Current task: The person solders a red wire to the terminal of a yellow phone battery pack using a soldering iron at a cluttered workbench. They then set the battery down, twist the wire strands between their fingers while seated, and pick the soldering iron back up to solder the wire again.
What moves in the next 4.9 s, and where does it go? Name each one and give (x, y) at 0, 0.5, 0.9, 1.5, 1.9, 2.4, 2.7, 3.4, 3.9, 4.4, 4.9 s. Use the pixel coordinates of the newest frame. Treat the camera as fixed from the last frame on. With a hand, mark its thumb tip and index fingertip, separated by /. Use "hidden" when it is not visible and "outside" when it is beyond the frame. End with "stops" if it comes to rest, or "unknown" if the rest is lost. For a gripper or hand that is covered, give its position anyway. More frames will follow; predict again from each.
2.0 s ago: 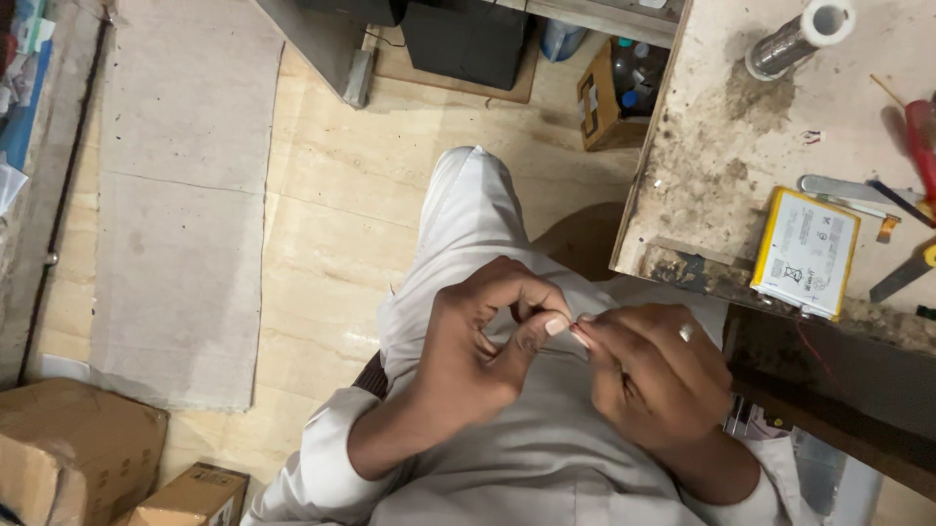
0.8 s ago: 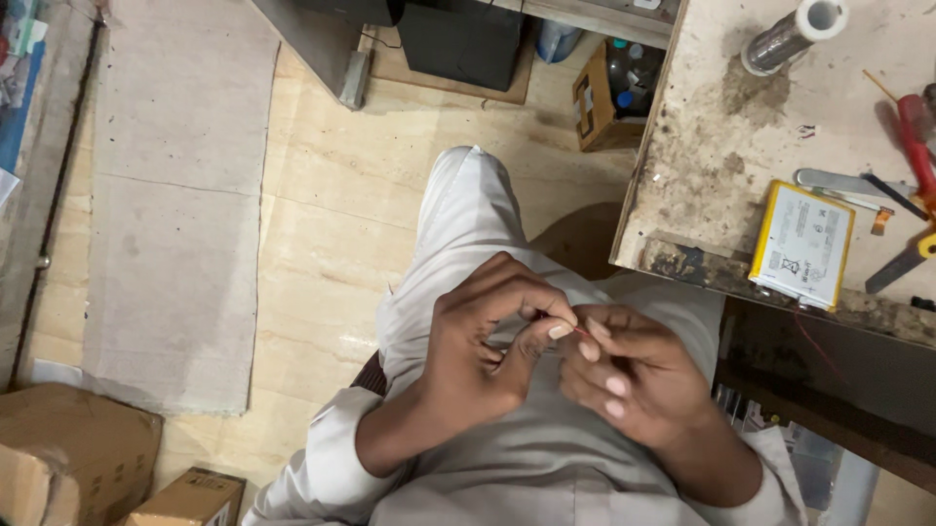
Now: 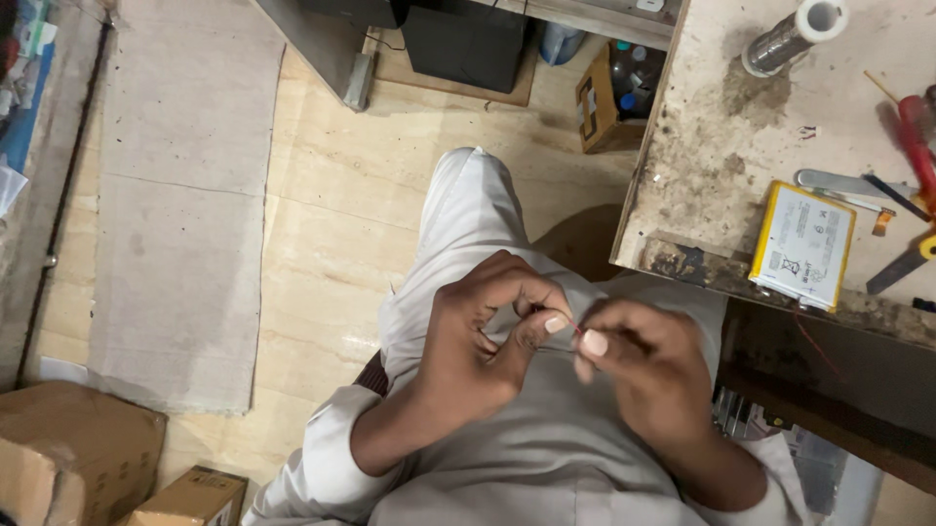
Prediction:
short red wire: (575, 324) (577, 324) (575, 321) (573, 319) (567, 316) (566, 313) (565, 313) (562, 314) (550, 311) (465, 274) (363, 238)
left hand: (556, 316)/(556, 314) (545, 305)/(541, 305) (550, 309)/(548, 307) (546, 305)/(543, 301) (541, 306)/(542, 304) (537, 298)/(538, 295) (541, 303)/(540, 303) (531, 299)/(531, 296) (528, 300)/(526, 300) (416, 286)/(411, 285) (347, 240)/(347, 243)
right hand: (586, 336)/(583, 325) (569, 337)/(612, 309) (595, 324)/(602, 319) (564, 335)/(601, 311) (590, 322)/(586, 317) (557, 335)/(604, 293) (574, 321)/(591, 313) (579, 369)/(601, 300) (570, 321)/(567, 324) (506, 251)/(533, 294) (428, 254)/(410, 172)

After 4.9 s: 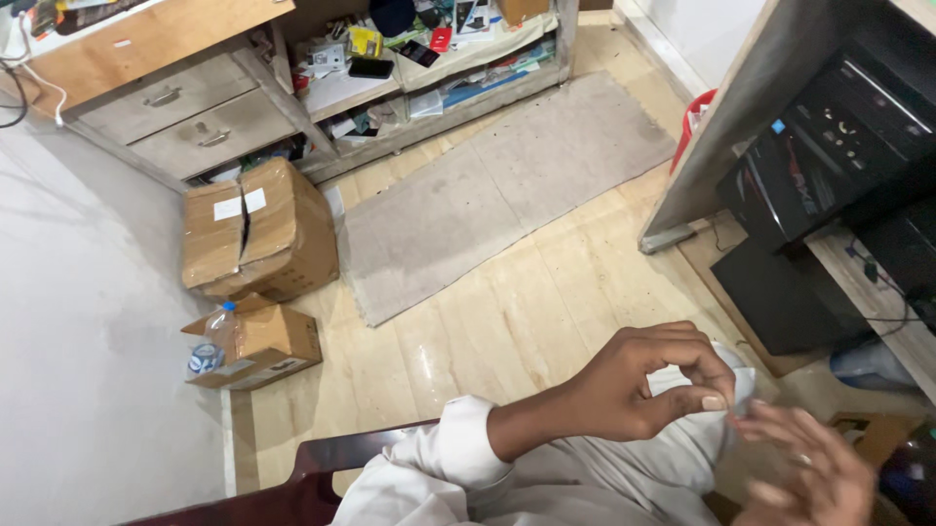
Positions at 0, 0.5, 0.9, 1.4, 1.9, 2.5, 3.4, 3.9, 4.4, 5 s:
short red wire: (730, 413) (737, 441) (751, 480) (751, 484) (748, 483) (751, 467) (735, 476) (732, 478) (739, 477) (740, 477)
left hand: (720, 404)/(712, 403) (728, 423)/(724, 423) (741, 469)/(734, 466) (740, 471)/(733, 467) (741, 474)/(730, 469) (732, 457)/(737, 449) (723, 455)/(718, 452) (721, 458)/(718, 455) (727, 470)/(728, 462) (726, 472)/(738, 466)
right hand: (744, 459)/(774, 403) (724, 476)/(730, 447) (755, 502)/(728, 471) (755, 499)/(766, 507) (757, 490)/(737, 485) (794, 509)/(762, 472) (741, 491)/(757, 494) (758, 491)/outside (735, 479)/(755, 481) (751, 491)/(726, 488)

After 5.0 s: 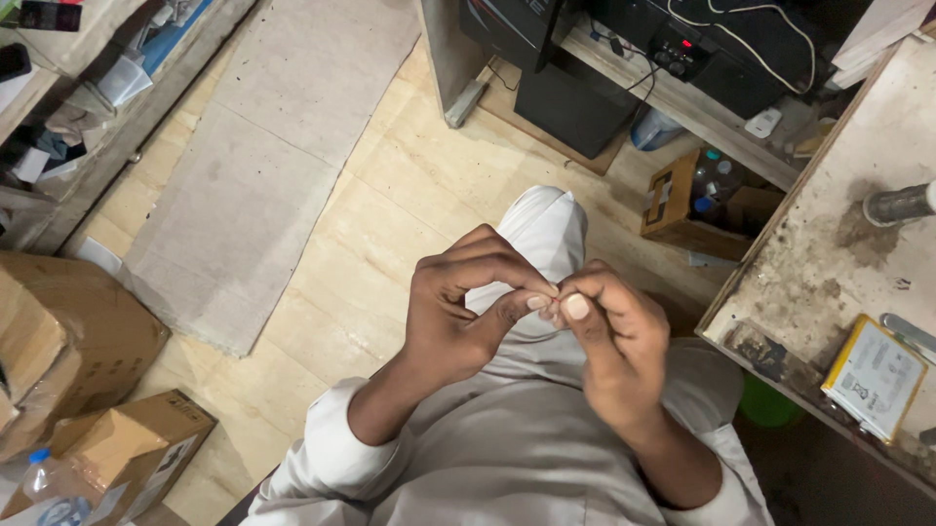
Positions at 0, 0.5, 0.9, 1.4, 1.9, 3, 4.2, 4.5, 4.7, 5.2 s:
short red wire: (559, 294) (549, 280) (544, 276) (553, 249) (581, 279) (552, 255) (557, 262) (559, 259) (556, 256) (539, 247)
left hand: (544, 299)/(547, 288) (528, 275)/(525, 273) (525, 268)/(523, 266) (526, 255)/(528, 237) (567, 282)/(567, 282) (547, 255)/(545, 258) (554, 255)/(549, 260) (558, 257)/(553, 259) (563, 257)/(556, 261) (549, 246)/(541, 248)
right hand: (572, 300)/(558, 308) (550, 307)/(570, 275) (566, 279)/(574, 276) (573, 255)/(572, 253) (579, 279)/(598, 279) (560, 271)/(583, 264) (558, 270)/(586, 259) (579, 265)/(586, 265) (586, 261)/(569, 276) (592, 268)/(573, 262)

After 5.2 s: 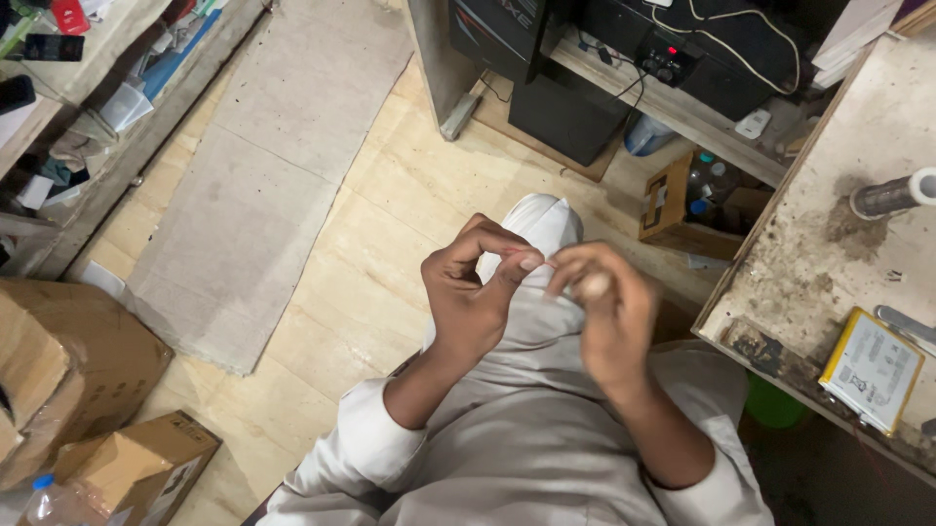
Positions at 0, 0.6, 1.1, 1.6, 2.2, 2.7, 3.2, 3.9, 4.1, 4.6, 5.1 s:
short red wire: (529, 256) (541, 263) (543, 263) (549, 268) (560, 269) (571, 280) (572, 278) (581, 311) (568, 310) (575, 295) (621, 289)
left hand: (539, 254)/(531, 257) (540, 260)/(531, 263) (546, 263)/(538, 264) (546, 264)/(540, 268) (552, 266)/(558, 260) (551, 264)/(570, 268) (550, 263)/(559, 282) (537, 268)/(554, 277) (551, 275)/(558, 281) (547, 262)/(561, 278) (539, 240)/(576, 238)
right hand: (582, 275)/(564, 270) (553, 265)/(563, 263) (594, 261)/(562, 276) (556, 276)/(562, 272) (583, 270)/(574, 299) (597, 287)/(594, 315) (583, 280)/(588, 309) (593, 315)/(586, 329) (576, 322)/(586, 329) (606, 294)/(596, 330) (649, 308)/(627, 323)

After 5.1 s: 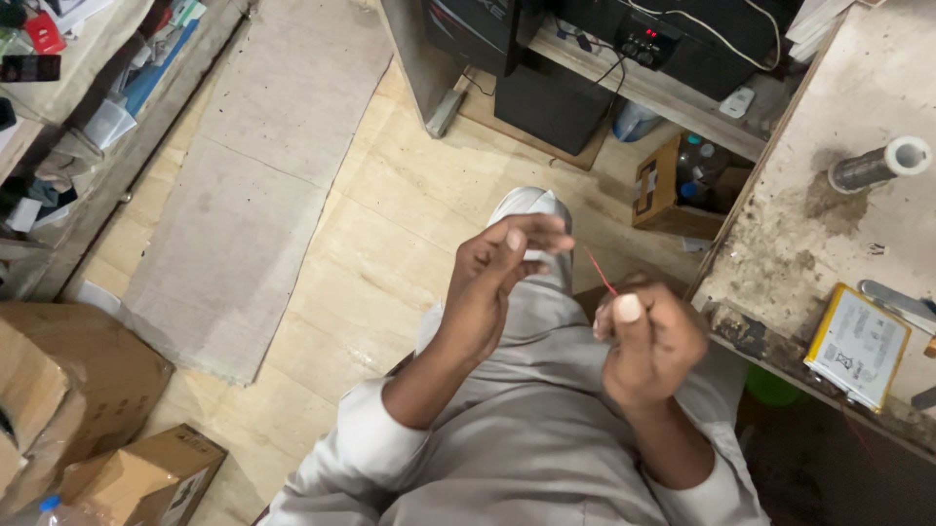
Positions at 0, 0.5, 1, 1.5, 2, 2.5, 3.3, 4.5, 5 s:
short red wire: (603, 276) (547, 312) (557, 293) (562, 279) (547, 306) (559, 283) (580, 269) (597, 310) (601, 303)
left hand: (517, 232)/(556, 227) (542, 288)/(541, 287) (533, 272)/(548, 270) (484, 240)/(534, 245) (550, 281)/(548, 287) (535, 258)/(546, 267) (562, 238)/(580, 252) outside unknown
right hand: (631, 294)/(611, 310) (555, 317)/(561, 318) (573, 301)/(562, 327) (583, 297)/(569, 322) (551, 315)/(561, 318) (583, 281)/(570, 313) (605, 284)/(596, 316) (621, 326)/(594, 349) (616, 321)/(591, 337)

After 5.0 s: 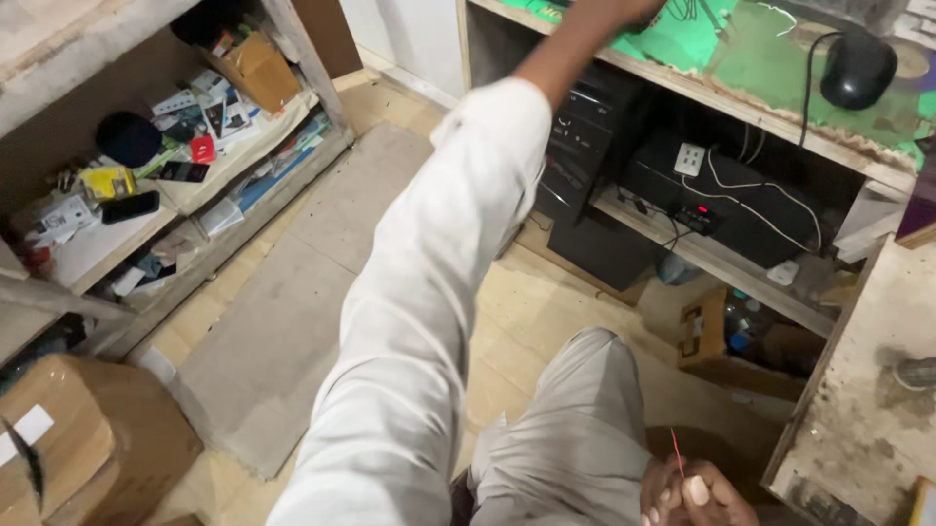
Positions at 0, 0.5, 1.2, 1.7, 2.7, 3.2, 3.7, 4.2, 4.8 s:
short red wire: (679, 454) outside outside outside outside outside outside outside outside
right hand: (695, 477)/(669, 489) outside outside outside outside outside outside outside outside

